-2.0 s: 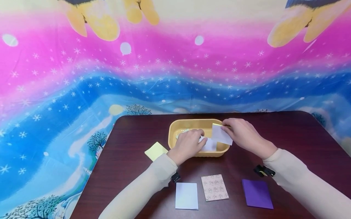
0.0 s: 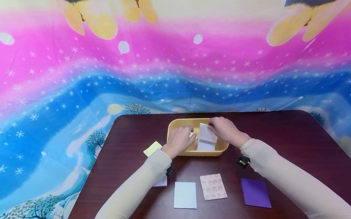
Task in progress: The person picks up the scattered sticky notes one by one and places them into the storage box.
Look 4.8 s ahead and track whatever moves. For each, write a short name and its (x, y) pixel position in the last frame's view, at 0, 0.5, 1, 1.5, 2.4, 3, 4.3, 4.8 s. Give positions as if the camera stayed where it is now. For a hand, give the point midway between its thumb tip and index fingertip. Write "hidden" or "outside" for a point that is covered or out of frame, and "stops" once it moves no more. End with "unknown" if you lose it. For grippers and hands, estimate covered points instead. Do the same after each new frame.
left hand: (196, 133) (195, 133) (195, 134) (196, 133) (196, 133) (192, 133) (187, 137) (184, 138)
right hand: (210, 128) (208, 131) (206, 129) (206, 128) (201, 128) (201, 131) (198, 138) (194, 141)

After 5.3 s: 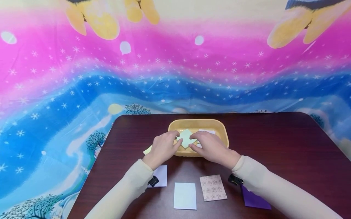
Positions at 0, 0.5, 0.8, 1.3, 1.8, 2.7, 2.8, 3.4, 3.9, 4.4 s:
left hand: (182, 139) (179, 138) (178, 138) (173, 136) (169, 138) (164, 141) (163, 141) (160, 145) (158, 147) (157, 150)
right hand: (191, 143) (188, 145) (187, 147) (185, 148) (182, 150) (177, 153) (176, 154) (173, 157) (170, 159) (167, 163)

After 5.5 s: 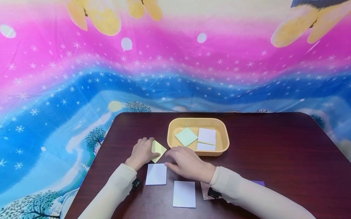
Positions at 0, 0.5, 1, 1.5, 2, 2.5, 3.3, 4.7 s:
yellow sticky note pad: (157, 151) (157, 150) (156, 150) (154, 149) (152, 146) (151, 144) (151, 141) (155, 138)
left hand: (158, 149) (155, 145) (154, 141) (153, 140) (153, 137) (152, 136) (151, 132) (154, 128)
right hand: (167, 161) (167, 159) (166, 157) (164, 155) (163, 152) (163, 151) (163, 149) (165, 146)

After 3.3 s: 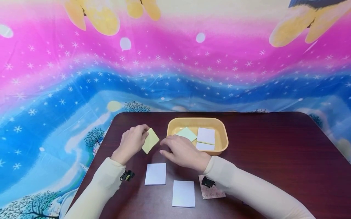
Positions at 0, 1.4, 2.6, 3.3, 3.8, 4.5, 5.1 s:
yellow sticky note pad: (150, 141) (153, 137) (158, 135) (162, 134) (164, 133) (166, 132) (170, 131)
left hand: (150, 132) (153, 128) (159, 126) (162, 125) (165, 124) (168, 123) (171, 122)
right hand: (162, 149) (165, 146) (170, 145) (174, 144) (176, 143) (178, 141) (180, 139)

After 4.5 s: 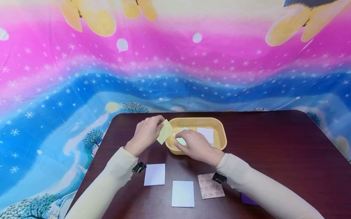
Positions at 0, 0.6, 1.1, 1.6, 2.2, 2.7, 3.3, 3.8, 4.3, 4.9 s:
yellow sticky note pad: (165, 132) (169, 131) (171, 132) (173, 133) (175, 135) (178, 137) (179, 138) (181, 139) (182, 141) (184, 142)
left hand: (166, 124) (169, 123) (172, 123) (174, 125) (177, 128) (180, 129) (182, 131) (185, 132) stops

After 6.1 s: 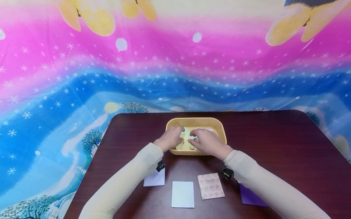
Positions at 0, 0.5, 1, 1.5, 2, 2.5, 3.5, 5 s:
left hand: (186, 135) (186, 135) (187, 135) (190, 136) (192, 137) (194, 137) (199, 141) (209, 145)
right hand: (192, 139) (192, 138) (193, 138) (194, 138) (196, 139) (198, 140) (207, 142) (224, 141)

